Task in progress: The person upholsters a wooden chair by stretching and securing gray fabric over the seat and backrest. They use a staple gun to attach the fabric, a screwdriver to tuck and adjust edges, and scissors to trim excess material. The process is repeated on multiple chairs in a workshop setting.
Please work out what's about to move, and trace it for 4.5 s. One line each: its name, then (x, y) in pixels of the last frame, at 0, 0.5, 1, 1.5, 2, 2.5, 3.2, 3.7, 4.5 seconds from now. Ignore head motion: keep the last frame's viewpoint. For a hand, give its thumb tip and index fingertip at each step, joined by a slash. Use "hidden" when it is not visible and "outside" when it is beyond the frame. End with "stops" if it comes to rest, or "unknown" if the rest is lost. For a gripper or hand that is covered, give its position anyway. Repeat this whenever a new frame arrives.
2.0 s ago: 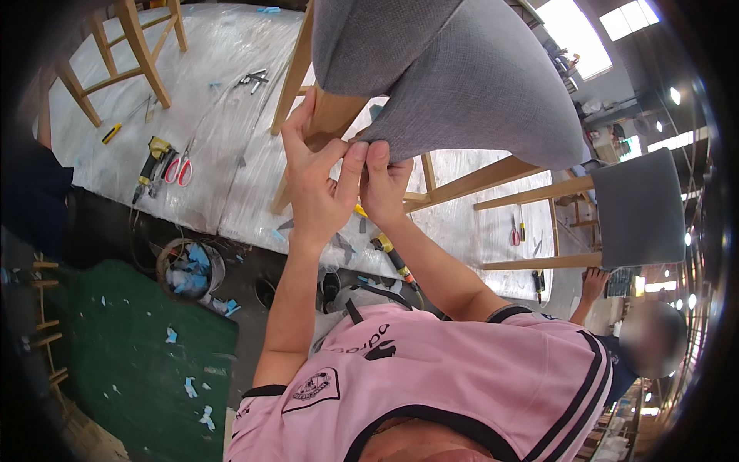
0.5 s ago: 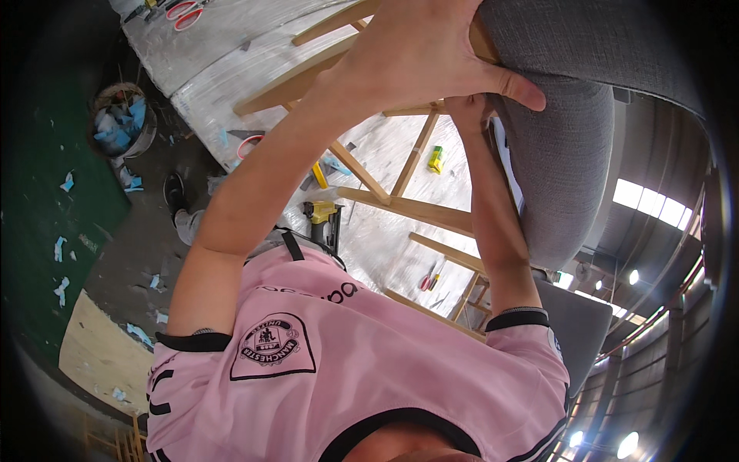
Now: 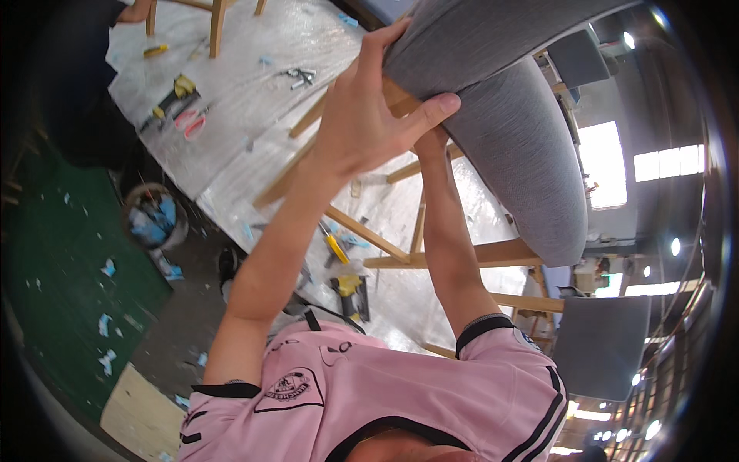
wooden chair with gray upholstery: (491, 144) (454, 141) (494, 105) (442, 101) (443, 91) (469, 78) (481, 91) (474, 87) (452, 34)
yellow and black pneumatic staple gun: (350, 296) (350, 296) (350, 296) (350, 296) (339, 305) (427, 263) (429, 147) (420, 166) (335, 308)
left hand: (458, 119)/(402, 26) (373, 66)/(371, 1) (433, 71)/(431, 26) (409, 45)/(410, 11) (418, 29)/outside (431, 40)/(432, 11) (430, 42)/(432, 17) (415, 26)/(420, 8) outside
right hand: (417, 68)/(413, 68) (424, 51)/(421, 55) (433, 78)/(432, 82) (341, 283)/(334, 288) (345, 294)/(335, 294) (423, 243)/(447, 242) (416, 100)/(452, 75) (400, 119)/(430, 101) (331, 297)/(316, 308)

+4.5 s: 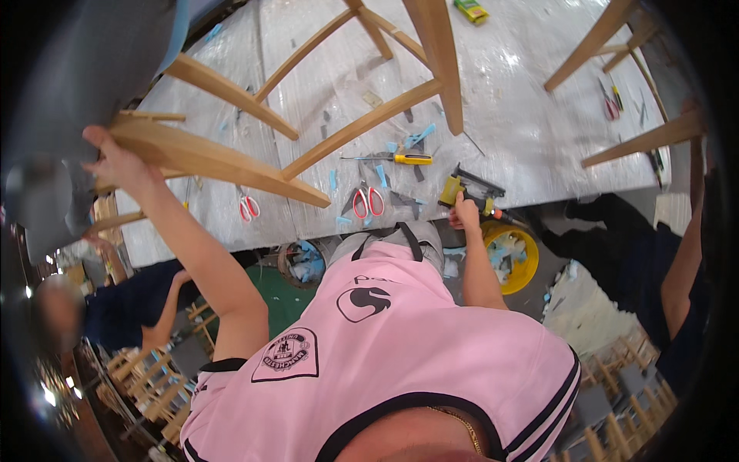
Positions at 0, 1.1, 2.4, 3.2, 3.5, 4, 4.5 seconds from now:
wooden chair with gray upholstery: (156, 46) outside (122, 76) (109, 108) (100, 116) (97, 117) (92, 119)
long yellow-handled screwdriver: (397, 158) (391, 73) (289, 14) (245, 52) (220, 62) (200, 89) (187, 72)
left hand: (93, 127)/(83, 142) (152, 74)/(182, 62) (112, 99)/(42, 162) (133, 109)/(51, 163) (134, 106)/(49, 166) (139, 107)/(53, 172) (141, 110)/(54, 175)
right hand: (454, 192)/(452, 211) (411, 82)/(394, 58) (326, 17)/outside (325, 40)/(326, 22) (305, 48)/(311, 24) (309, 57)/(318, 47) (302, 34)/(317, 28)

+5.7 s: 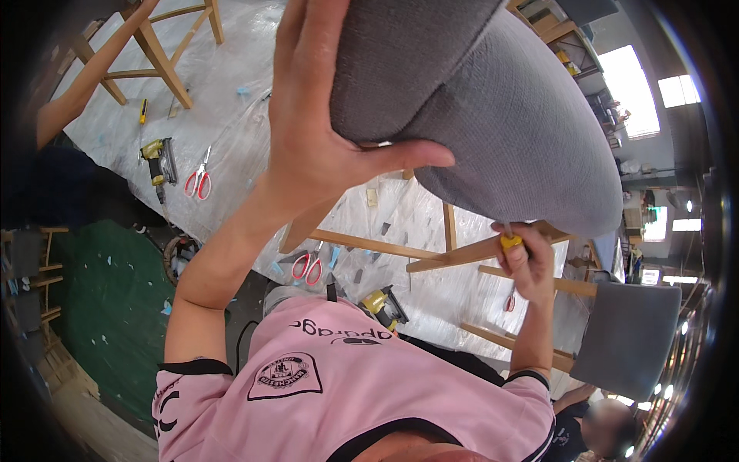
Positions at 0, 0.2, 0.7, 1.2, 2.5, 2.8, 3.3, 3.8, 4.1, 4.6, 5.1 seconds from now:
wooden chair with gray upholstery: (502, 167) (506, 174) (505, 158) (493, 69) (504, 97) (545, 152) (465, 66) (470, 57) (478, 50) (462, 56) (474, 78)
long yellow-handled screwdriver: (510, 238) (513, 237) (518, 219) (573, 282) (509, 285) (509, 287) (521, 258) (524, 254) (531, 244) (557, 252) (468, 260)
left hand: (434, 154)/outside (429, 149)/outside (428, 135)/outside (416, 44)/outside (429, 24)/outside (552, 75)/outside (571, 50)/(548, 18) (572, 56)/(551, 29) (577, 62)/(556, 38) (579, 63)/(558, 40) (574, 54)/(554, 35)
right hand: (508, 251)/(495, 226) (508, 251)/(499, 226) (510, 227)/(507, 204) (557, 262)/(569, 242) (507, 288)/(499, 274) (497, 305)/(506, 276) (523, 288)/(521, 257) (522, 291)/(536, 258) (530, 279)/(541, 249) (550, 275)/(559, 249) (655, 213)/(649, 189)

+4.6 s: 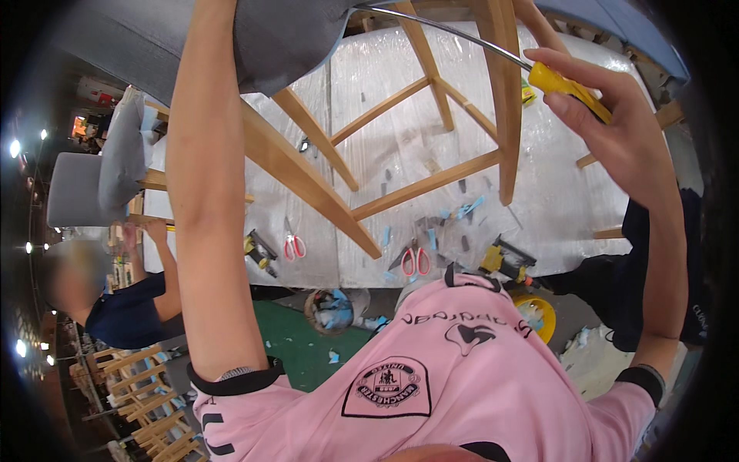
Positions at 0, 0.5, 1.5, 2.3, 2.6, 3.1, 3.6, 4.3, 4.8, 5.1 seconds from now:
wooden chair with gray upholstery: (306, 29) (336, 26) outside (346, 9) (332, 19) (354, 16) outside outside (382, 1) (398, 10)
yellow and black pneumatic staple gun: (508, 261) (508, 261) (508, 261) (508, 261) (508, 261) (508, 261) (508, 261) (502, 259) (549, 226) (552, 157)
long yellow-handled screwdriver: (535, 72) (521, 171) (513, 203) (529, 191) stops
left hand: outside outside (365, 3)/outside (326, 26)/outside outside (354, 48)/(365, 22) (377, 16)/outside outside outside outside

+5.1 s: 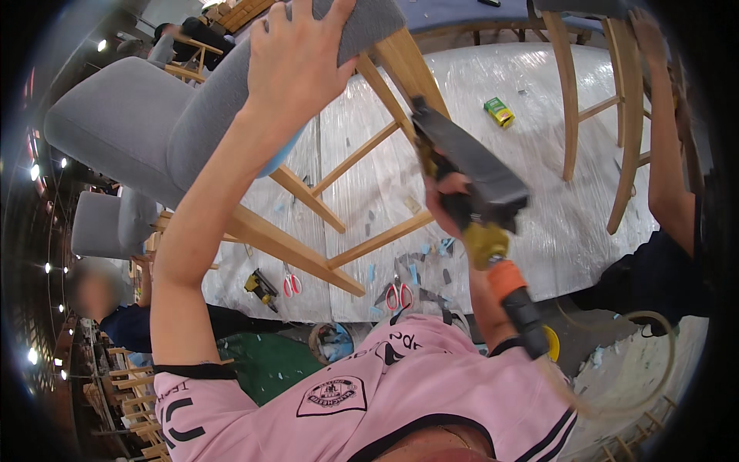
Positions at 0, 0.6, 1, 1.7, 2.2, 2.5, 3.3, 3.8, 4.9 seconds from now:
wooden chair with gray upholstery: (277, 104) (284, 103) (278, 104) (283, 109) (282, 114) (264, 108) (263, 98) (260, 104) (237, 120)
yellow and black pneumatic staple gun: (468, 191) (444, 144) (431, 112) (437, 146) (422, 147) (403, 95) (395, 120) (380, 130) (371, 146)
left hand: (352, 54)/outside (362, 71)/outside (321, 15)/outside (349, 73)/outside (344, 80)/(350, 2) (314, 10)/outside (321, 67)/(314, 1) (319, 68)/(323, 5) (300, 80)/(273, 17)
right hand: (429, 178)/(441, 153) (410, 153)/(412, 113) (393, 129)/(407, 112) (405, 158)/(414, 148) (390, 165)/(399, 149) (385, 121)/(388, 108) (372, 136)/(372, 127) (363, 150)/(364, 131) (354, 154)/(355, 148)

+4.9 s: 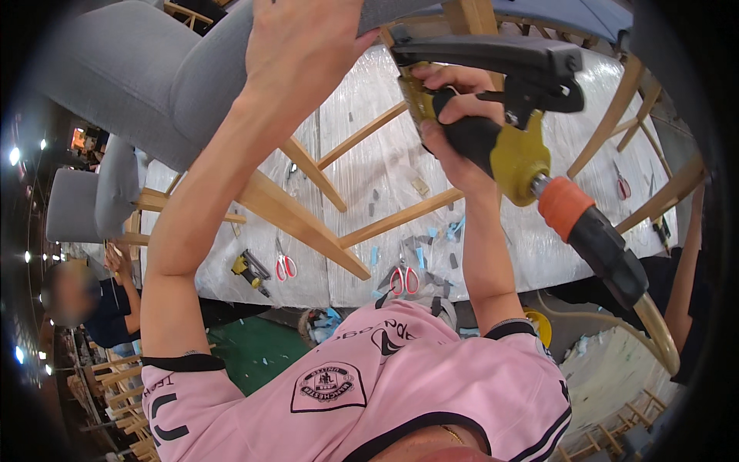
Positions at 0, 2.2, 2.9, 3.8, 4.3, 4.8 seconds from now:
wooden chair with gray upholstery: (283, 58) (324, 96) (286, 85) (283, 68) (266, 74) (272, 77)
yellow and black pneumatic staple gun: (485, 115) (452, 179) (445, 141) (401, 149) (405, 101) (411, 142)
left hand: (373, 26)/outside (356, 58)/outside (347, 63)/outside (302, 48)/outside (303, 53)/outside (295, 67)/outside
right hand: (425, 121)/(444, 113) (409, 181)/(419, 164) (388, 155)/(401, 147) (364, 169)/(373, 152) (359, 130)/(365, 120) (357, 157)/(363, 161)

